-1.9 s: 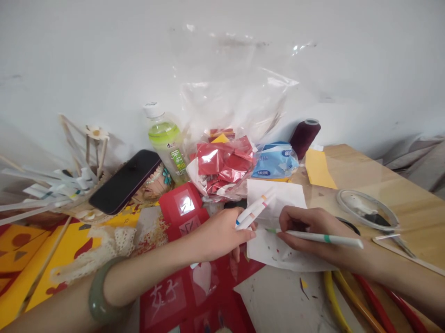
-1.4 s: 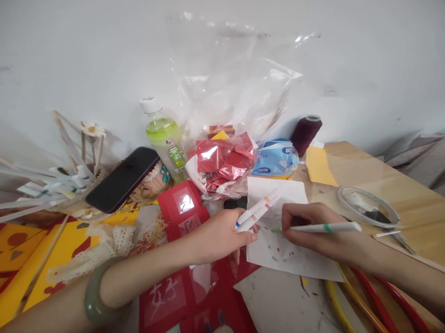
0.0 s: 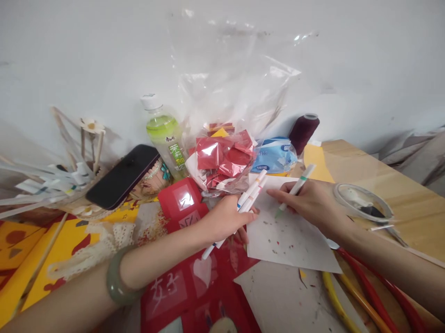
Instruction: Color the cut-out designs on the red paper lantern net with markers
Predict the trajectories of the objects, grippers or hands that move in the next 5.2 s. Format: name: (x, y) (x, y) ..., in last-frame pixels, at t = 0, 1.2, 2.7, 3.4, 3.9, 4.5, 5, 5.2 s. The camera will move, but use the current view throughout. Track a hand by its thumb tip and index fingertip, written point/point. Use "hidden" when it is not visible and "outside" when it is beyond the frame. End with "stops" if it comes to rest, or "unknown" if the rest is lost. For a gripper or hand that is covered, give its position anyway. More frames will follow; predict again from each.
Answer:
white marker with green bands: (297, 187) (331, 200) (328, 226) outside hidden hidden outside outside
bunch of white markers: (243, 206) (243, 207) (242, 207) (183, 259) (143, 316) (65, 276) (68, 275) (8, 311)
white paper sheet with ink marks: (286, 225) (277, 221) stops
left hand: (256, 216)/(258, 211) (256, 216)/(255, 210) (257, 218)/(259, 210) (217, 277)/(219, 265) outside (104, 296)/(113, 295) (106, 248)/(90, 279) (63, 282)/outside
right hand: (269, 188)/(290, 208) (288, 199)/(308, 211) (290, 222)/(313, 235) (297, 285)/(314, 307) unknown

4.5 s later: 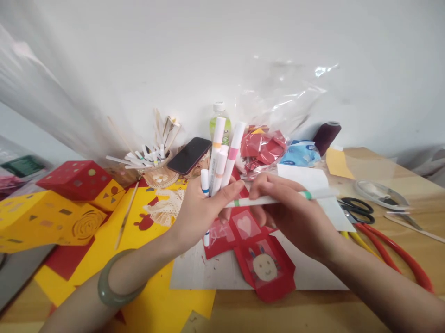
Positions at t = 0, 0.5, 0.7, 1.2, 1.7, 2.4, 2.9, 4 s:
white marker with green bands: (278, 198) (245, 198) (241, 203) (239, 200) (268, 181) (249, 189) (245, 197) hidden
bunch of white markers: (218, 176) (205, 185) (196, 186) (194, 188) (225, 197) (229, 198) (227, 196) (197, 171)
left hand: (241, 181)/(234, 190) (223, 174)/(214, 189) (219, 177)/(210, 201) (214, 178)/(210, 202) (242, 185)/(248, 188) (251, 198)/(246, 195) (250, 204)/(250, 197) (212, 178)/(212, 169)
right hand: (260, 179)/(258, 200) (229, 183)/(229, 204) (228, 185)/(227, 209) (222, 185)/(224, 211) (254, 157)/(269, 180) (238, 174)/(247, 153) (241, 177)/(242, 176) (296, 139)/(293, 144)

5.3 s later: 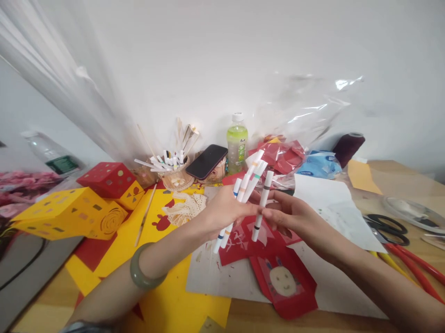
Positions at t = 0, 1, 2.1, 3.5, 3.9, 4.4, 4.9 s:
bunch of white markers: (240, 197) (231, 207) (234, 209) stops
white marker with black bands: (262, 205) (384, 211) (295, 224) (295, 224) (296, 223) stops
left hand: (272, 208)/(266, 203) (257, 221)/(248, 226) (250, 215)/(246, 222) (248, 215)/(245, 218) (249, 216)/(246, 221) stops
right hand: (259, 210)/(256, 208) (358, 198)/(365, 221) (264, 221)/(274, 228) (263, 221)/(274, 227) (264, 221)/(274, 227) stops

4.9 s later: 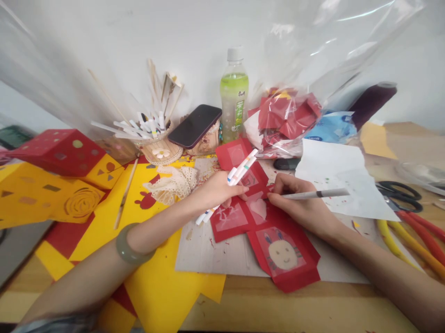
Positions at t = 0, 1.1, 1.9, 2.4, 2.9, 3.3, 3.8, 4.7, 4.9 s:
white marker with black bands: (309, 194) (312, 194) (312, 194) (313, 195) (329, 201) (321, 213) (321, 214) (323, 217) (321, 219)
right hand: (270, 195)/(283, 200) (272, 197)/(285, 201) (272, 199)/(285, 204) (271, 202)/(287, 207) (276, 201)/(293, 209) (277, 206)/(292, 215) (276, 207)/(292, 215) (276, 213)/(290, 220) (275, 215)/(288, 223)

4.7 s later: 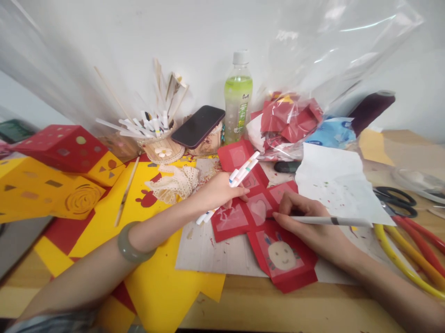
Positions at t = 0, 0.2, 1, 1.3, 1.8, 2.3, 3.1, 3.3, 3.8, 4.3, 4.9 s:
white marker with black bands: (323, 220) (321, 222) (331, 197) (305, 202) (299, 208) (301, 208) (306, 208) (306, 207) (308, 207) stops
right hand: (276, 214)/(290, 222) (275, 217)/(288, 225) (275, 192)/(289, 199) (263, 202)/(277, 207) (261, 208)/(272, 213) (263, 208)/(274, 213) (268, 209)/(280, 213) (269, 210)/(280, 213) (269, 209)/(282, 214) (271, 210)/(284, 214) (270, 212)/(285, 215)

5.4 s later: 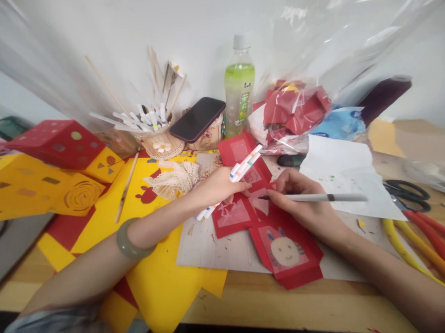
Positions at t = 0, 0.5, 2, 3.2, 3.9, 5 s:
white marker with black bands: (317, 197) (304, 200) (307, 200) (303, 200) (303, 199) (308, 198)
right hand: (269, 191)/(283, 195) (263, 197)/(277, 204) (264, 199)/(278, 205) (264, 197)/(276, 202) (265, 195)/(276, 202) (268, 195)/(281, 201)

